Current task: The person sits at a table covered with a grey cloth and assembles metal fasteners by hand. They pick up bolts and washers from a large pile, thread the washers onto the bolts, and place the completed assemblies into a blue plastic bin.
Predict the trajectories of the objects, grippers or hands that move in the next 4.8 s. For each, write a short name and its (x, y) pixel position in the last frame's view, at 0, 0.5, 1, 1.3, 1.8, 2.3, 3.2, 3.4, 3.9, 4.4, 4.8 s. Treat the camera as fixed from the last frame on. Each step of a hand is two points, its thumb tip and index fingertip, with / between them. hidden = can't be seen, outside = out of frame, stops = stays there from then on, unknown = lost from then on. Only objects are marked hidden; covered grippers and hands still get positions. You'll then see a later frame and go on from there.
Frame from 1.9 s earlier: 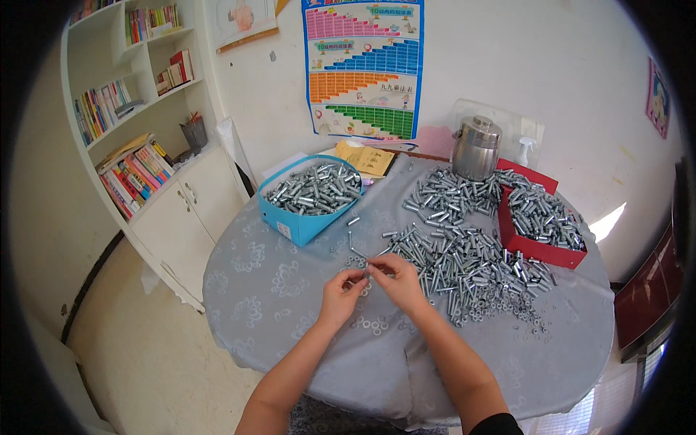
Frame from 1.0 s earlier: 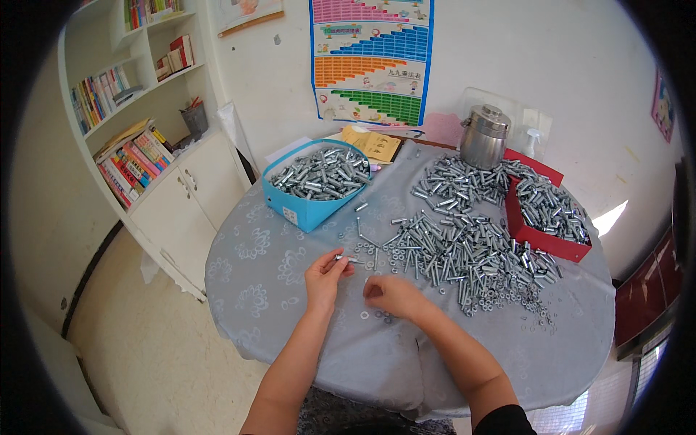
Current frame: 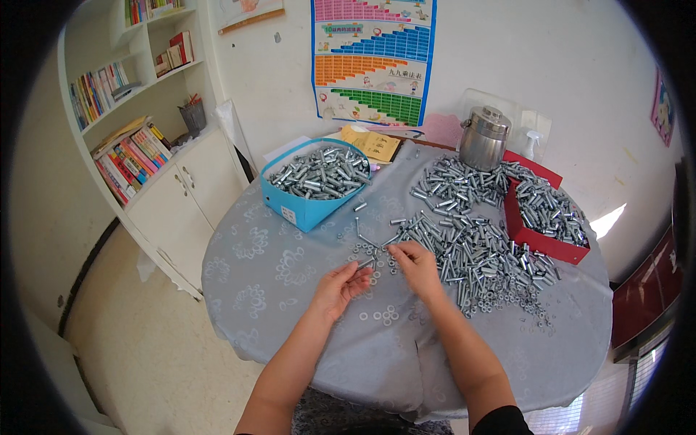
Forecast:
right hand: (393, 254)/(391, 251) (402, 269)/(401, 265) (388, 258)/(387, 256) (389, 256)/(386, 258) (387, 272)/(394, 268) (385, 263)/(385, 254) (390, 251)/(385, 265) (388, 255)/(381, 267) (388, 253)/(378, 265) (383, 258)/(378, 257) (387, 258)/(389, 277)

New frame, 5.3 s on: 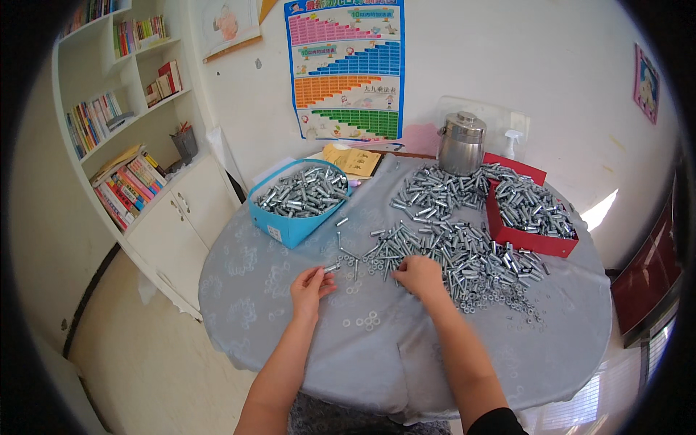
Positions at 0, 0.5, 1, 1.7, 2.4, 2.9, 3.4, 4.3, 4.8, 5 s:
silver sleeve anchor bolt: (331, 268) (299, 196) hidden hidden hidden hidden hidden hidden hidden hidden
silver anchor bolt sleeve: (341, 221) (341, 221) (342, 221) (352, 257) (343, 277) (342, 284) (325, 270) (341, 279) (346, 278) (346, 276)
flat metal washer: hidden hidden hidden hidden hidden hidden (346, 324) (351, 282) hidden hidden
left hand: (320, 270)/(323, 269) (308, 206)/(303, 200) (347, 234)/(346, 224) (354, 261)/(355, 251) (337, 279)/(337, 275) (349, 286)/(345, 280) (328, 275)/(323, 269) (332, 278)/(333, 277) (336, 279)/(341, 281) (336, 278)/(340, 281)
right hand: (397, 272)/(405, 269) (393, 273)/(399, 271) (394, 275)/(398, 274) (383, 257)/(386, 243) (362, 267)/(366, 254) (352, 278)/(352, 270) (350, 326)/(350, 318) (355, 276)/(353, 274) (377, 261)/(377, 262) (386, 271)/(390, 268)

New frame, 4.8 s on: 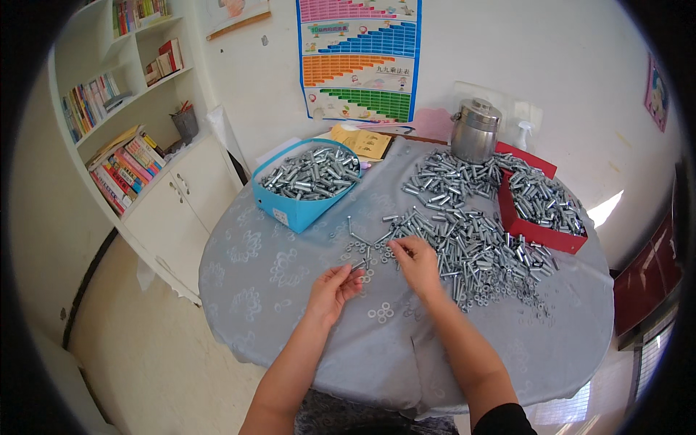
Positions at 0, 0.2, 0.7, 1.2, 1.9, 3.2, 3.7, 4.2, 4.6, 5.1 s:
silver anchor bolt sleeve: (358, 265) (358, 264) (357, 264) (359, 263) (358, 263) (357, 264) (364, 266) (358, 264) (346, 260) (295, 182)
left hand: (347, 267)/(352, 269) (347, 265)/(350, 268) (347, 266)/(349, 268) (347, 266)/(350, 268) (346, 266)/(349, 267) (345, 265)/(346, 268) (351, 265)/(353, 267) (345, 264)/(346, 266) (335, 263)/(334, 265) (301, 192)/(298, 185)
right hand: (391, 248)/(390, 249) (398, 259)/(403, 256) (394, 264)/(397, 262) (376, 262)/(376, 256) (386, 268)/(388, 261) (379, 256)/(371, 258) (381, 255)/(379, 267) (381, 256)/(374, 268) (384, 255)/(375, 272) (418, 234)/(402, 247)

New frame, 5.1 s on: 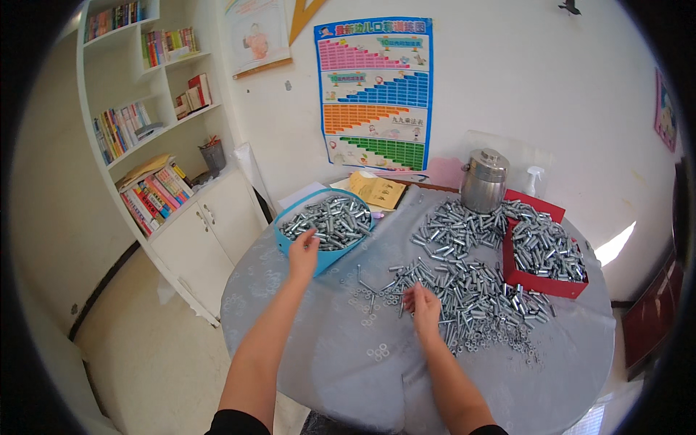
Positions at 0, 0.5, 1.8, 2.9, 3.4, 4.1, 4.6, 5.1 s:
silver threaded bolt: (368, 287) (369, 289) (360, 321) (349, 320) (351, 322) (335, 315) (339, 315) (341, 314)
silver anchor bolt sleeve: hidden (457, 274) (373, 309) hidden hidden hidden hidden hidden
left hand: (317, 241)/(315, 234) (362, 291)/(369, 287) (357, 321)/(360, 323) (344, 316)/(345, 321) (349, 318)/(349, 321) (333, 313)/(335, 314) stops
right hand: (418, 285)/(403, 295) (465, 272)/(454, 276) (376, 311)/(372, 300) (368, 325)/(369, 318) (364, 323)/(364, 317) (361, 322)/(359, 311) (355, 309)/(357, 306) (355, 302)/(357, 298)

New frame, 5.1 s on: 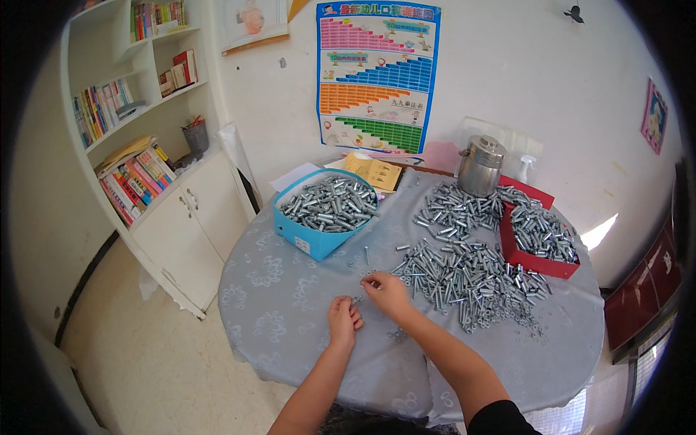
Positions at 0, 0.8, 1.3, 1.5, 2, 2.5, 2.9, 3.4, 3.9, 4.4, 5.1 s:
silver threaded bolt: (356, 299) (363, 305) (362, 308) (363, 304) (364, 304) (373, 305) (376, 309) (375, 307) (372, 305) (362, 304) hidden
left hand: (348, 298)/(350, 301) (358, 301)/(360, 303) (359, 301)/(361, 304) (358, 301)/(360, 303) (360, 301)/(361, 301) (366, 300)/(365, 304) (368, 302)/(369, 307) (365, 300)/(367, 305) (361, 299)/(363, 303) (356, 297)/(359, 302) (364, 238)/(361, 229)
right hand: (365, 285)/(365, 282) (373, 307)/(373, 300) (374, 311)/(372, 300) (389, 294)/(388, 286) (379, 287)/(383, 281) (384, 308)/(381, 298) (388, 303)/(388, 304) (392, 303)/(387, 306) (390, 303)/(387, 300) (414, 290)/(421, 289) (424, 296)/(428, 294)

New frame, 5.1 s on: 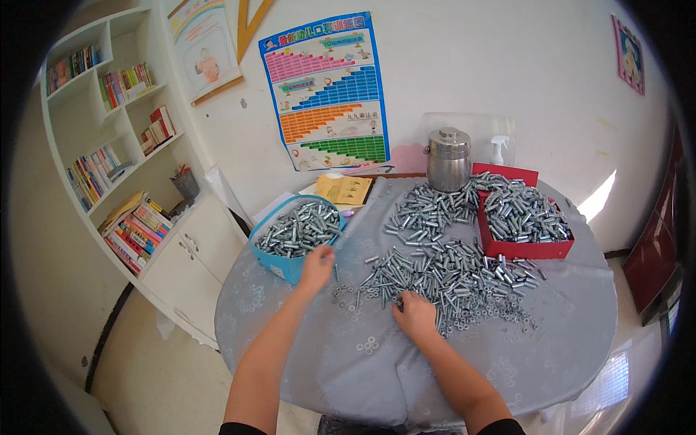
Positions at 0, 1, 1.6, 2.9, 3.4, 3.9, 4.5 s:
silver sleeve anchor bolt: hidden (346, 310) (349, 325) (348, 321) (353, 318) hidden hidden
left hand: (332, 256)/(330, 249) (350, 313)/(348, 305) (357, 327)/(352, 318) (337, 322)/(339, 320) (342, 322)/(343, 320) unknown
right hand: (398, 304)/(403, 302) (393, 294)/(394, 287) (361, 324)/(360, 315) (362, 324)/(363, 319) (391, 303)/(390, 294) (383, 316)/(385, 312) (381, 317)/(380, 310)

